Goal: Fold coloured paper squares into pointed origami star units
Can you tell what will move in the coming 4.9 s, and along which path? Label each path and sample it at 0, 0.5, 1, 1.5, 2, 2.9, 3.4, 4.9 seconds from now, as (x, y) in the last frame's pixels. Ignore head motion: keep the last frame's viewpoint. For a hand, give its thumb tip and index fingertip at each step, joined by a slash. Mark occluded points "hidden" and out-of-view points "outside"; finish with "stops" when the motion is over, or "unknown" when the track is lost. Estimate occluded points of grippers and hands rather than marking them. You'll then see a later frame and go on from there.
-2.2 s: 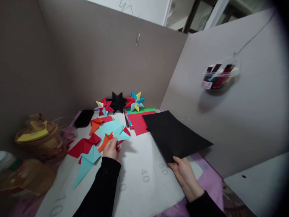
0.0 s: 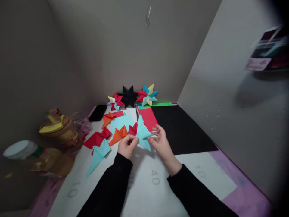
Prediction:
light blue folded origami unit: (143, 134) (150, 137) (146, 138) (147, 137) (144, 136) (139, 149) (148, 135) (153, 138)
left hand: (138, 137)/(136, 142) (145, 142)/(144, 145) (142, 140)/(140, 145) (142, 141)/(140, 147) (140, 140)/(138, 146) (125, 132)/(124, 134) (144, 144)/(142, 148) (146, 145)/(145, 151)
right hand: (148, 136)/(155, 125) (148, 141)/(149, 140) (145, 144)/(148, 133) (148, 142)/(152, 132) (149, 141)/(148, 135) (143, 159)/(143, 157) (147, 141)/(147, 143) (148, 141)/(149, 139)

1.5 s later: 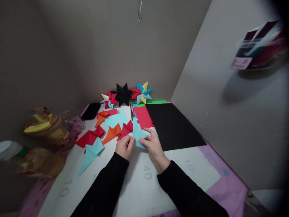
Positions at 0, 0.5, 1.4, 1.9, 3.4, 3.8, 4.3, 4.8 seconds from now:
light blue folded origami unit: (139, 134) (137, 133) (131, 147) (140, 132) (145, 135) (154, 131) (125, 129) (116, 126)
left hand: (134, 139)/(133, 144) (132, 138)/(130, 144) (117, 130)/(117, 133) (136, 141)/(135, 145) (139, 143)/(137, 148) (138, 147)/(138, 151) (120, 133)/(119, 135) (114, 132)/(113, 133)
right hand: (140, 139)/(145, 129) (141, 138)/(140, 133) (135, 156)/(135, 154) (139, 139)/(139, 140) (140, 138)/(141, 137) (151, 130)/(152, 131) (135, 126)/(136, 122) (134, 98)/(135, 98)

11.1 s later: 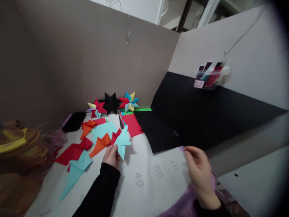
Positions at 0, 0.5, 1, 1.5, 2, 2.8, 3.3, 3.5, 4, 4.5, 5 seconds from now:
light blue folded origami unit: (123, 140) (133, 144) (133, 150) (132, 147) (132, 151) (136, 144) (135, 146) (132, 146) (130, 144) (143, 136) (129, 140)
left hand: (119, 144)/(117, 148) (128, 147)/(126, 150) (131, 148)/(129, 152) (129, 148)/(127, 152) (128, 149)/(127, 155) (128, 148)/(127, 151) (130, 150)/(128, 154) (128, 148)/(125, 154) (126, 147)/(122, 153) (133, 152)/(132, 158) (123, 144)/(120, 143)
right hand: (186, 153)/(188, 148) (131, 146)/(131, 146) (132, 153)/(132, 154) (130, 151)/(132, 153) (131, 155)/(132, 157) (133, 146)/(133, 147) (132, 149)/(131, 149) (132, 148)/(133, 152) (136, 143)/(136, 145) (144, 135)/(144, 138) (141, 140)/(142, 134)

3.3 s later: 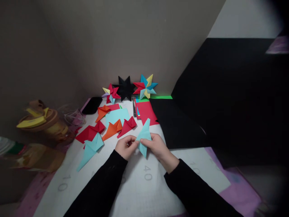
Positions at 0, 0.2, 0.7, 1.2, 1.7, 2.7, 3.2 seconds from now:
light blue folded origami unit: (144, 137) (141, 136) (139, 134) (155, 127) (138, 129) (136, 136) (139, 137)
left hand: (138, 140)/(137, 144) (137, 138)/(133, 144) (133, 136)/(130, 142) (141, 143)/(140, 148) (131, 133)/(128, 131) (125, 132)/(123, 126) (123, 129)/(124, 126)
right hand: (140, 140)/(140, 139) (140, 139)/(142, 143) (146, 134)/(145, 136) (156, 126)/(156, 129) (152, 131)/(154, 124) (143, 142)/(141, 133) (144, 134)/(146, 137)

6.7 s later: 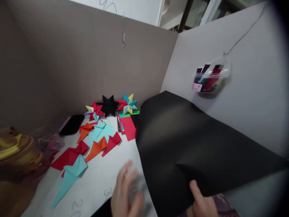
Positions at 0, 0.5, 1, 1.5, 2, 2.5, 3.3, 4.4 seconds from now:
large black paper sheet: (190, 148) (195, 166) (172, 175) (159, 189) (162, 190) (157, 177) (157, 174) (159, 174)
left hand: (132, 172)/(128, 160) (137, 144)/(134, 135) (135, 208)/(139, 189) (133, 202)/(137, 182) (133, 184)/(136, 164) (128, 173)/(134, 163) (125, 161)/(130, 156) (128, 169)/(130, 156)

